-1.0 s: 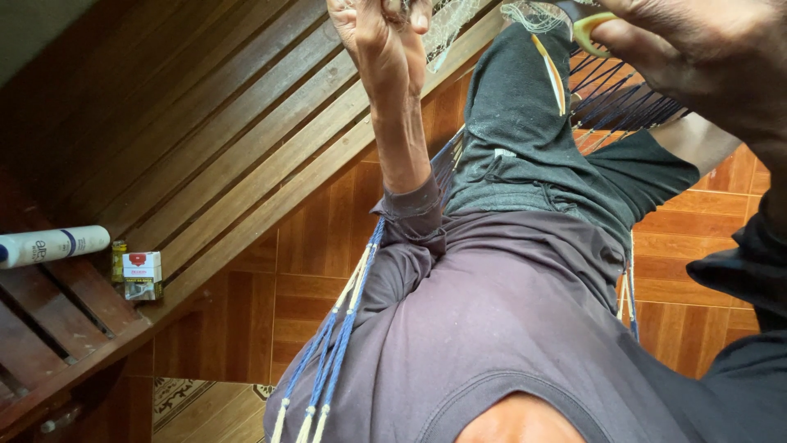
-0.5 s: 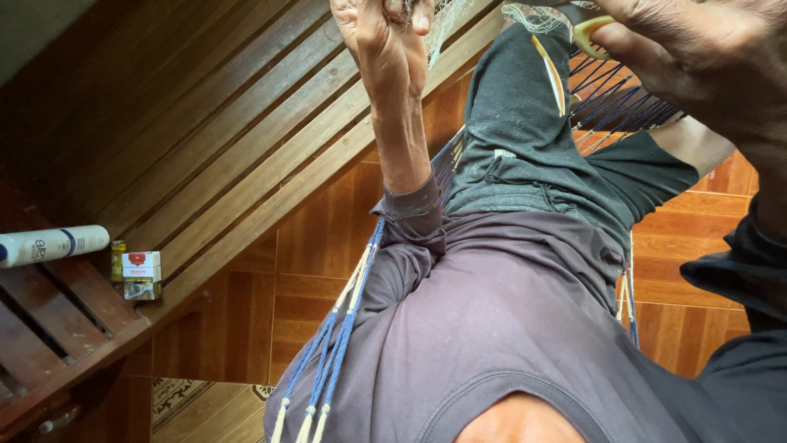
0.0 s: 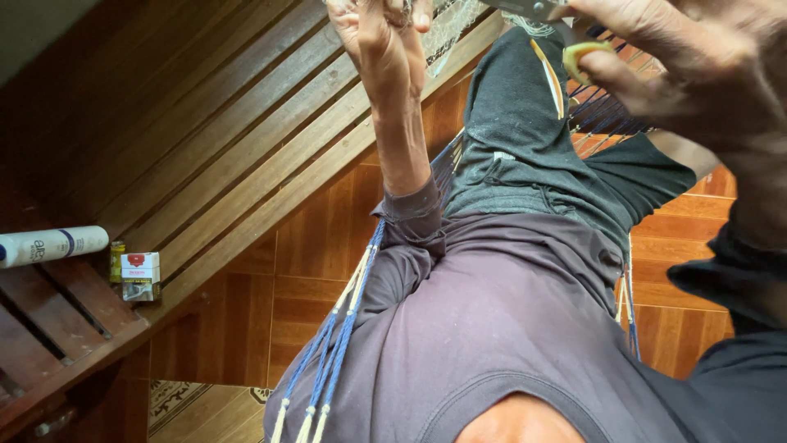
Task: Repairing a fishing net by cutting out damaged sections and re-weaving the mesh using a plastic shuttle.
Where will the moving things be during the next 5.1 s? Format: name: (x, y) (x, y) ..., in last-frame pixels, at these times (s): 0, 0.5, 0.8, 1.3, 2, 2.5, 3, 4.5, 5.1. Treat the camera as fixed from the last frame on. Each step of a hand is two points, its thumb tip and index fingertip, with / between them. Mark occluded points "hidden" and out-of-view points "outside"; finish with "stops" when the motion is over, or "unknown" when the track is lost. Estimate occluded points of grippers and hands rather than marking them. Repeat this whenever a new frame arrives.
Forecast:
yellow-handled scissors: (550, 49) (522, 71) (497, 107) (514, 161) stops
yellow plastic netting shuttle: (550, 78) (550, 78) (550, 78) (550, 78) (550, 78) (548, 78) (612, 75) outside outside
pale green fishing net: (457, 22) (537, 4) (534, 1) (543, 8) (544, 3) outside outside outside outside

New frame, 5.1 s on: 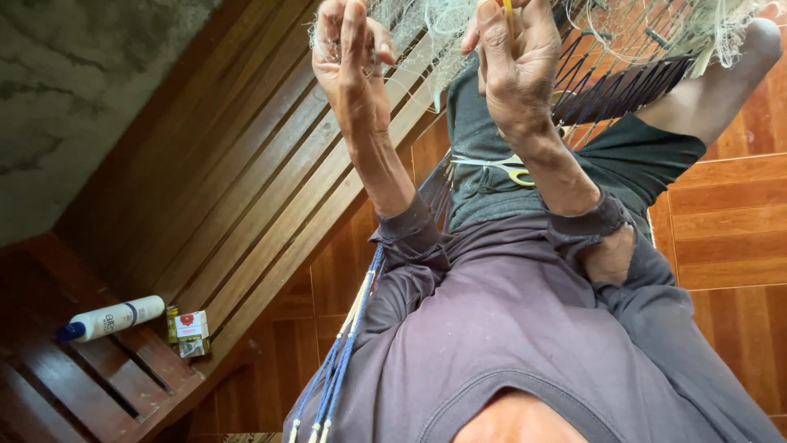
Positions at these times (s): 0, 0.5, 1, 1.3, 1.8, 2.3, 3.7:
yellow plastic netting shuttle: (509, 15) (534, 9) (528, 25) (526, 23) (526, 19) (511, 22) hidden
pale green fishing net: (445, 31) (467, 28) (467, 30) (465, 25) (475, 11) (467, 28) (450, 24)
left hand: (356, 17)/(354, 4) (348, 12)/(354, 10) (352, 6)/(358, 4) (369, 3)/outside (395, 4)/(393, 5) (373, 6)/(392, 6) (357, 12)/outside
right hand: (490, 8)/outside (512, 10)/outside (511, 20)/(514, 16) (507, 18)/(511, 20) (508, 15)/(513, 17) (491, 18)/(495, 18) outside

